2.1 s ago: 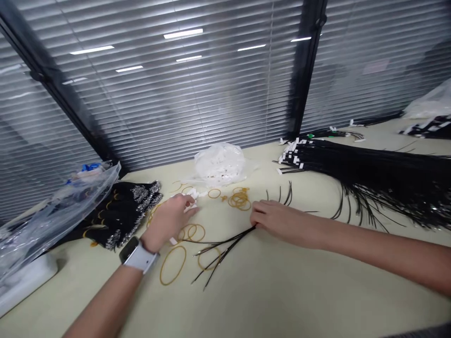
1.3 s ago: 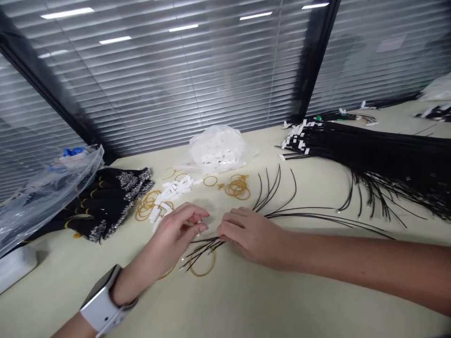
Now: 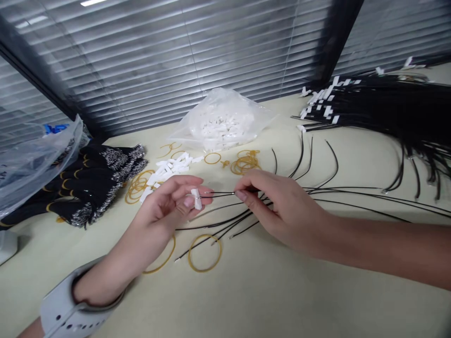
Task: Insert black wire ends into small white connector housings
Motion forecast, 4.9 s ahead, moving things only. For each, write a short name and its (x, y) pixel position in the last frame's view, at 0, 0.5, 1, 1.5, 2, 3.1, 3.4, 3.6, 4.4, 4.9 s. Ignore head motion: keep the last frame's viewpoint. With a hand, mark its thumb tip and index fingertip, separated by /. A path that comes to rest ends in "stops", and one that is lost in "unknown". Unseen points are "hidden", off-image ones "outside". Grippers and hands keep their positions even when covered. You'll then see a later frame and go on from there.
small white connector housing: (197, 199) (198, 200) (198, 202) (195, 207) (198, 210) (200, 213) (199, 214) (199, 214) (209, 227) (216, 234)
bunch of black wires: (282, 199) (281, 199) (281, 198) (282, 197) (282, 198) (285, 196) (284, 196) (283, 197) (286, 197) (291, 199)
left hand: (201, 199)/(203, 185) (201, 197)/(206, 188) (201, 200)/(205, 186) (199, 198)/(203, 188) (202, 202)/(208, 191) (203, 206)/(209, 196) (205, 209)/(212, 196) (204, 205)/(211, 196) (215, 216)/(224, 205) (226, 221)/(234, 206)
right hand: (243, 193)/(241, 200) (244, 193)/(242, 198) (246, 191)/(241, 199) (247, 194)/(240, 201) (248, 194)/(243, 200) (256, 194)/(243, 204) (254, 194)/(245, 203) (251, 192)/(245, 201) (247, 202)/(243, 211) (243, 212)/(238, 219)

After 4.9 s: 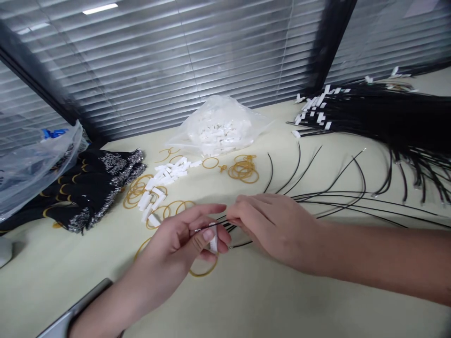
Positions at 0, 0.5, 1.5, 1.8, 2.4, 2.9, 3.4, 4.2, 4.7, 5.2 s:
small white connector housing: (214, 238) (196, 212) (197, 220) (197, 221) (198, 223) (202, 230) (205, 229) (205, 232) (206, 231) (202, 222)
left hand: (223, 226)/(230, 211) (202, 212)/(209, 197) (204, 216)/(214, 200) (204, 216)/(215, 201) (205, 217)/(217, 204) (211, 226)/(220, 211) (214, 225)/(220, 204) (217, 227)/(223, 218) (217, 230)/(224, 220) (212, 221)/(217, 205)
right hand: (240, 216)/(235, 223) (246, 207)/(238, 209) (245, 214)/(239, 220) (247, 210)/(238, 215) (245, 215)/(239, 222) (244, 217)/(239, 224) (245, 216)/(240, 221) (239, 220)/(239, 227) (236, 224)/(235, 229) (237, 214)/(231, 218)

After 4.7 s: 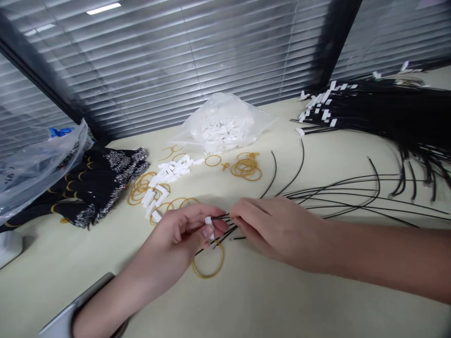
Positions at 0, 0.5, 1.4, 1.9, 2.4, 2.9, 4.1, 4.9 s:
small white connector housing: (209, 227) (205, 218) (208, 222) (207, 218) (214, 224) (219, 230) (225, 238) (223, 237)
left hand: (220, 226)/(227, 216) (215, 217)/(219, 201) (219, 218)/(219, 200) (216, 217)/(216, 199) (222, 222)/(223, 202) (226, 225)/(229, 204) (226, 244)/(236, 212) (181, 203)/(183, 210)
right hand: (239, 220)/(238, 225) (240, 210)/(234, 215) (246, 246)/(245, 243) (240, 226)/(244, 237) (248, 220)/(236, 228) (247, 221)/(237, 228) (246, 233)/(241, 250) (245, 229)/(235, 238)

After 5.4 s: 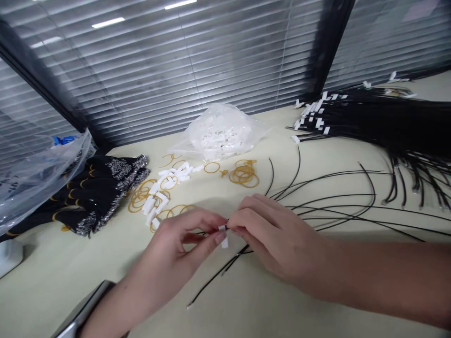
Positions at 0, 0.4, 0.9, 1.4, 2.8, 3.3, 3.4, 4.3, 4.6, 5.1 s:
small white connector housing: (223, 236) (208, 219) (209, 223) (208, 226) (216, 235) (217, 230) (214, 227) stops
left hand: (224, 234)/(229, 232) (210, 216)/(215, 211) (215, 229)/(217, 214) (214, 226)/(216, 217) (223, 234)/(222, 230) (223, 229)/(224, 226) (220, 225)/(219, 222) stops
right hand: (244, 227)/(235, 237) (228, 262)/(238, 260) (234, 246)/(242, 258) (240, 229)/(243, 239) (245, 244)/(238, 248) (248, 231)/(240, 243) (237, 235)/(246, 248) (243, 238)/(231, 245) (248, 240)/(240, 254) (248, 237)/(241, 252)

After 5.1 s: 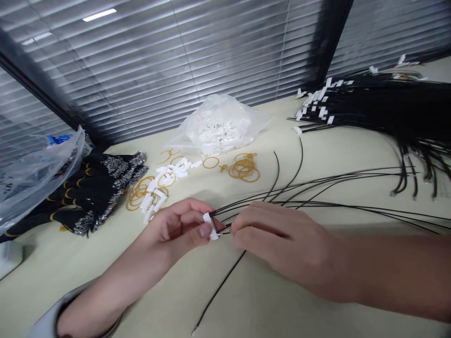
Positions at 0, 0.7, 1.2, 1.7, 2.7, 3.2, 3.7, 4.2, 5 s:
small white connector housing: (210, 226) (214, 225) (204, 221) (197, 216) (209, 226) (209, 231) (213, 215) (201, 196) (203, 210)
bunch of black wires: (289, 201) (290, 199) (286, 203) (278, 201) (291, 199) (292, 199) (298, 195) (291, 189) (284, 189)
left hand: (215, 223)/(217, 217) (222, 225)/(222, 221) (211, 219)/(212, 214) (200, 214)/(203, 204) (212, 221)/(213, 209) (216, 229)/(214, 218) (211, 229)/(221, 205) (203, 202)/(206, 196) (209, 207)/(207, 211)
right hand: (247, 235)/(241, 250) (236, 247)/(238, 259) (242, 247)/(248, 262) (247, 218)/(243, 226) (240, 228)/(239, 237) (241, 235)/(238, 240) (247, 214)/(240, 225) (222, 276)/(205, 228) (263, 224)/(267, 239)

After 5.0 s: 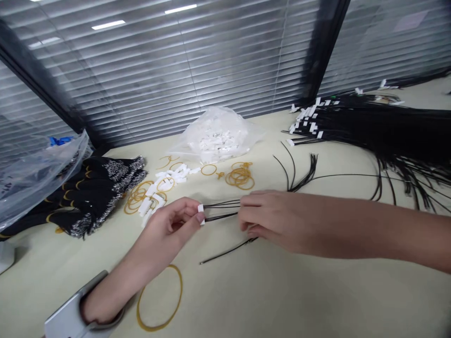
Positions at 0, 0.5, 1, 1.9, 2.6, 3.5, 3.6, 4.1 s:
small white connector housing: (201, 214) (204, 219) (203, 219) (205, 221) (205, 223) (204, 222) (207, 225) (212, 234)
bunch of black wires: (276, 197) (271, 199) (264, 198) (264, 199) (265, 199) (266, 201) (267, 201) (268, 204)
left hand: (207, 212)/(205, 215) (208, 220)/(208, 222) (208, 220)/(208, 221) (209, 219)/(210, 221) (210, 222)/(208, 225) (209, 222)/(209, 225) (212, 225)/(210, 228) (217, 234)/(218, 239)
right hand: (256, 229)/(259, 243) (248, 233)/(243, 243) (244, 212)/(238, 217) (247, 209)/(236, 215) (250, 213)/(240, 222) (246, 223)/(233, 230) (246, 216)/(232, 225) (244, 228)/(230, 234)

